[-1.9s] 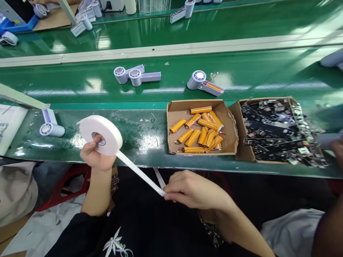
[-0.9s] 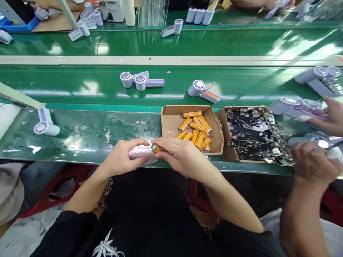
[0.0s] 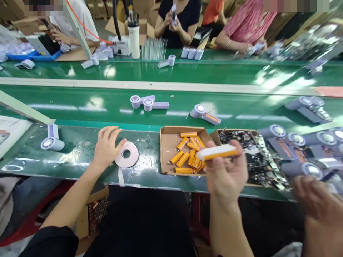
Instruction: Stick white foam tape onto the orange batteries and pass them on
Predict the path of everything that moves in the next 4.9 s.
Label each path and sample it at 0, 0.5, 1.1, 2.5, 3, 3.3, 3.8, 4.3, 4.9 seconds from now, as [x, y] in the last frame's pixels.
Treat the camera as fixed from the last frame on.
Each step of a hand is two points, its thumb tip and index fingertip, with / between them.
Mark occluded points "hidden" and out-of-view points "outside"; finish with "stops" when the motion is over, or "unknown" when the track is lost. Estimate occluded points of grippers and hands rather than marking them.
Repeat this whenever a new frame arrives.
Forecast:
white foam tape roll: [126, 154] [126, 154] [126, 154] [126, 149] [124, 155] [132, 160] [142, 160] [151, 164] [154, 163]
orange battery: [218, 153] [198, 153] [198, 146] hidden [217, 114] stops
orange battery: hidden hidden hidden hidden hidden [176, 157] [185, 148] [171, 163] [181, 159]
lavender handheld fan housing: [154, 105] [160, 102] [164, 111] [173, 107] [209, 110] stops
left hand: [127, 140]/[125, 132] [157, 104]/[156, 110] [160, 114]/[161, 114] [117, 161]/[123, 157] [128, 167]/[128, 161] [129, 172]/[132, 166] [132, 169]/[145, 166] [141, 169]/[152, 169] [140, 172]/[157, 171]
right hand: [217, 153]/[231, 140] [194, 156]/[204, 144] [197, 149]/[204, 138] [172, 112]/[175, 110] [138, 212]/[150, 215] [177, 163]/[171, 156] [180, 144]/[175, 140] [168, 166]/[161, 157] [176, 161]/[174, 147]

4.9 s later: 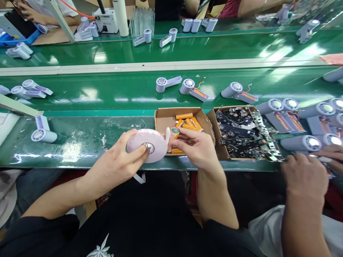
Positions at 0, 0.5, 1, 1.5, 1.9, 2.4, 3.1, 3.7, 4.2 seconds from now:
white foam tape roll: [146, 146] [130, 152] [117, 147] [117, 147] [117, 147] [117, 147] [117, 147] [113, 142] [115, 136]
orange battery: [173, 139] [241, 119] [210, 127] [190, 138] [167, 107] [153, 105] [157, 97] [164, 83] [164, 83]
lavender handheld fan housing: [167, 84] [167, 84] [175, 75] [150, 97] [145, 106] [149, 106] [150, 102] [156, 88] [156, 88]
left hand: [133, 155]/[150, 153] [120, 163]/[132, 158] [169, 91]/[168, 93] [148, 105]/[150, 103] [150, 100]/[149, 103] [156, 97]/[153, 97] [157, 92]/[153, 90] [113, 155]/[116, 148] [118, 145]/[118, 140]
right hand: [168, 141]/[167, 129] [231, 127]/[239, 115] [211, 128]/[219, 125] [191, 142]/[189, 134] [167, 109]/[168, 102] [155, 106]/[151, 102] [155, 103]/[155, 102] [173, 165]/[169, 160] [157, 164]/[152, 161]

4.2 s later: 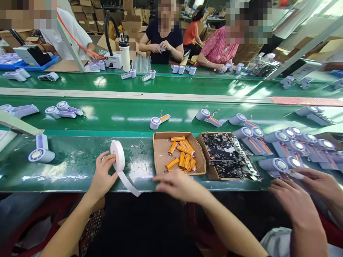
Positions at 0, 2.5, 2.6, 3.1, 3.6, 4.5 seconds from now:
white foam tape roll: [117, 156] [120, 171] stops
orange battery: hidden [187, 154] [179, 153] [171, 149] [135, 119] hidden
lavender handheld fan housing: [20, 111] [123, 127] [129, 125] [136, 125] [135, 128] [139, 128]
left hand: [118, 165]/[120, 160] [114, 134]/[120, 131] [126, 128]/[130, 128] [136, 129]/[136, 129] [138, 124]/[139, 125] [142, 121]/[143, 122]
right hand: [157, 184]/[152, 181] [186, 158]/[196, 147] [180, 156]/[188, 148] [176, 155]/[180, 146] [141, 125]/[143, 119] [142, 130]/[144, 129]

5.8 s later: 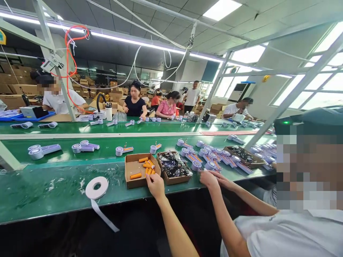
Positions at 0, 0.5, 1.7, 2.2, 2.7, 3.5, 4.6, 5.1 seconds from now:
white foam tape roll: [97, 187] [97, 187] [106, 173] [112, 179] [115, 173] [105, 184] stops
orange battery: [136, 176] [136, 176] [133, 172] [117, 159] [125, 156] [139, 155] [109, 149] [112, 151]
lavender handheld fan housing: [81, 148] [81, 148] [81, 148] [81, 148] [81, 148] [104, 145] [107, 150] [109, 150]
right hand: [147, 173]/[148, 183] [138, 164]/[136, 163] [136, 176]/[133, 176] [124, 172]/[121, 166] [124, 167]/[129, 161] [141, 162]/[147, 157] [115, 158]/[117, 155] [116, 157]/[117, 157]

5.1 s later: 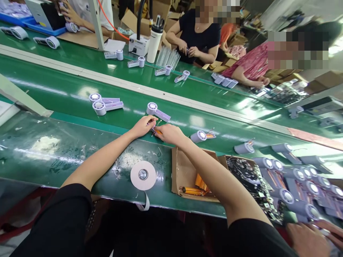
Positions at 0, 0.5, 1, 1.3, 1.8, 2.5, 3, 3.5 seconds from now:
white foam tape roll: [143, 175] [147, 175] [153, 172] [139, 157] [155, 171] [165, 182] [174, 214] [172, 186]
orange battery: [159, 132] [176, 130] [227, 145] stops
orange battery: hidden hidden hidden hidden [220, 161] [193, 183] [254, 195] [223, 193]
lavender handheld fan housing: [154, 129] [171, 126] [219, 140] stops
left hand: [156, 122]/[157, 121] [148, 182]/[149, 175] [146, 181]/[160, 180] [140, 175]/[153, 170] [151, 185]/[164, 181] [157, 187]/[169, 190] [170, 211]/[177, 208] [167, 194]/[181, 193]
right hand: [157, 133]/[156, 130] [179, 132]/[177, 132] [162, 212]/[159, 208] [181, 193]/[180, 190] [221, 159]/[212, 153] [192, 190]/[188, 186] [248, 200]/[247, 187] [220, 194]/[228, 187]

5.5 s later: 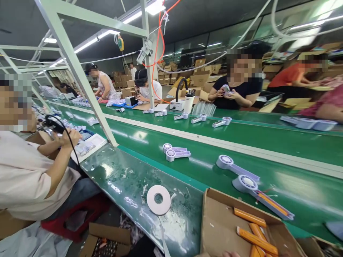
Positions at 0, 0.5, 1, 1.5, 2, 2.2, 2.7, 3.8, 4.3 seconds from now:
white foam tape roll: [159, 199] [159, 199] [159, 199] [159, 199] [159, 199] [159, 199] [159, 199] [162, 183] [169, 194]
orange battery: hidden outside [259, 244] [228, 229] [165, 162] [164, 161] hidden [265, 191] [265, 191]
lavender handheld fan housing: [235, 167] [235, 167] [240, 166] [163, 162] [163, 164] [163, 162] [162, 165] [254, 181] [254, 181]
right hand: [226, 255]/[245, 229] [281, 249]/[293, 246] [244, 238]/[245, 228] [227, 230]/[227, 222] [165, 164]/[165, 157] [166, 165]/[166, 159] [162, 169]/[163, 165] [214, 189]/[213, 190] [203, 239]/[205, 239]

